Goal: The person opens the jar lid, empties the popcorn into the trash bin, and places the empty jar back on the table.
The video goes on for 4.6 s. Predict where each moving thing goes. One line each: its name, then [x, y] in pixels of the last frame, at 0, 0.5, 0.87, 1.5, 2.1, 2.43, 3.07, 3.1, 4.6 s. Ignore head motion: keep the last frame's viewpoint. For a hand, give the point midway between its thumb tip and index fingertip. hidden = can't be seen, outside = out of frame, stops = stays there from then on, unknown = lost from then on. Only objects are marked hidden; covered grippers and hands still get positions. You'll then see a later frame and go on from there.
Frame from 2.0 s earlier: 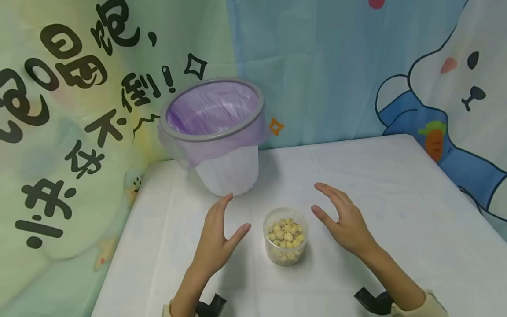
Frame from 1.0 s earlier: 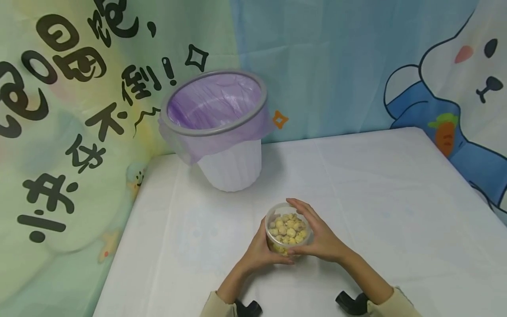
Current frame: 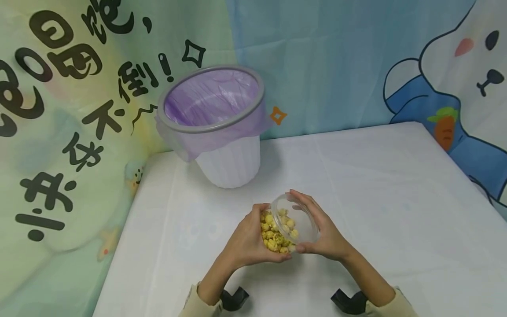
clear plastic jar: [280, 232] [281, 232] [284, 246] [276, 220] [279, 238] [278, 227] [279, 233] stops
clear round jar lid: [295, 219] [298, 221] [302, 228] [294, 213] [297, 225] stops
yellow popcorn: [277, 232] [278, 235] [283, 246] [273, 222] [275, 240] [274, 230] [275, 236] stops
left hand: [295, 224] [298, 223] [302, 233] [292, 214] [295, 227] [293, 221] [295, 226] stops
right hand: [304, 214] [307, 216] [312, 222] [310, 209] [316, 216] [312, 213] [310, 218] stops

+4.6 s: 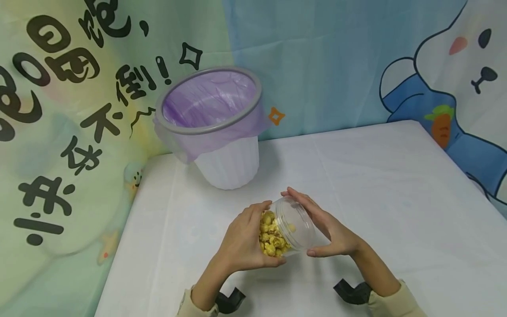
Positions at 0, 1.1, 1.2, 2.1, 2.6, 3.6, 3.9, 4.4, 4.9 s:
clear round jar lid: [296, 223] [293, 224] [291, 224] [288, 223] [290, 225] [312, 204] [326, 196] [348, 199] [359, 203]
right hand: [311, 217] [308, 217] [306, 216] [304, 215] [302, 218] [320, 200] [333, 193] [355, 192] [368, 195]

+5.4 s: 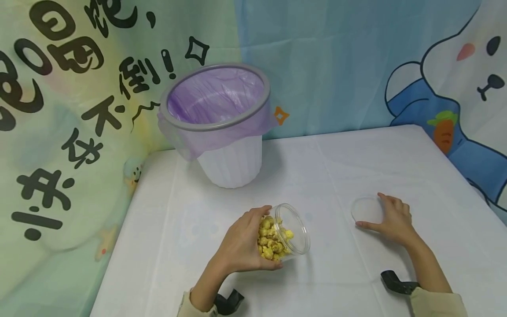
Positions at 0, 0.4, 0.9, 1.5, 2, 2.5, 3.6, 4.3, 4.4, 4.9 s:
clear plastic jar: [281, 235] [281, 236] [281, 237] [280, 237] [279, 240] [279, 242] [275, 239] [242, 171] [233, 151] [196, 78]
yellow popcorn: [273, 240] [272, 241] [272, 241] [271, 242] [269, 245] [269, 246] [267, 243] [233, 175] [225, 156] [191, 84]
left hand: [292, 230] [291, 232] [290, 233] [290, 233] [288, 235] [289, 237] [286, 234] [254, 171] [248, 154] [215, 81]
right hand: [376, 206] [377, 208] [379, 207] [373, 184] [333, 143] [291, 103] [275, 98] stops

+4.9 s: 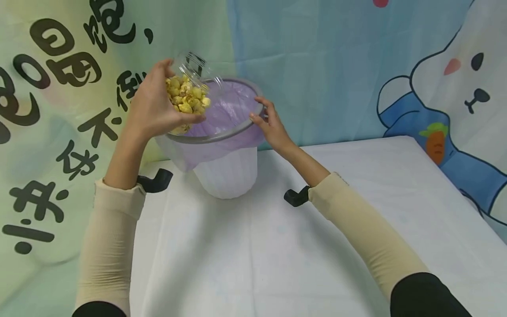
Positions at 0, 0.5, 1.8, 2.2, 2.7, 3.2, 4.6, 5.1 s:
clear plastic jar: [191, 92] [197, 94] [207, 110] [208, 110] [207, 111] [207, 111] [206, 104] [208, 100]
yellow popcorn: [186, 97] [192, 100] [205, 115] [207, 115] [208, 116] [210, 118] hidden hidden
left hand: [210, 95] [214, 99] [222, 109] [224, 109] [222, 100] [223, 100] [216, 103] [224, 100]

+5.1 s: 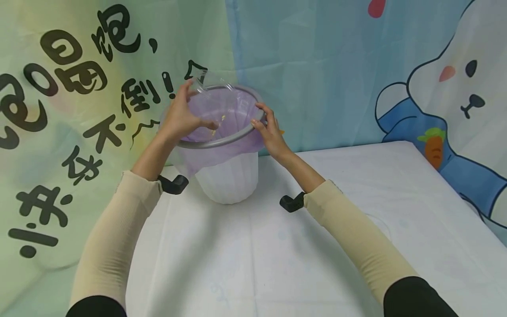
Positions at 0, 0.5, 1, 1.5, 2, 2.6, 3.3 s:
clear plastic jar: [210, 106] [207, 104] [236, 175] [252, 223] [273, 250] [277, 256] [280, 258]
left hand: [225, 106] [223, 105] [251, 173] [267, 221] [285, 246] [289, 252] [292, 254]

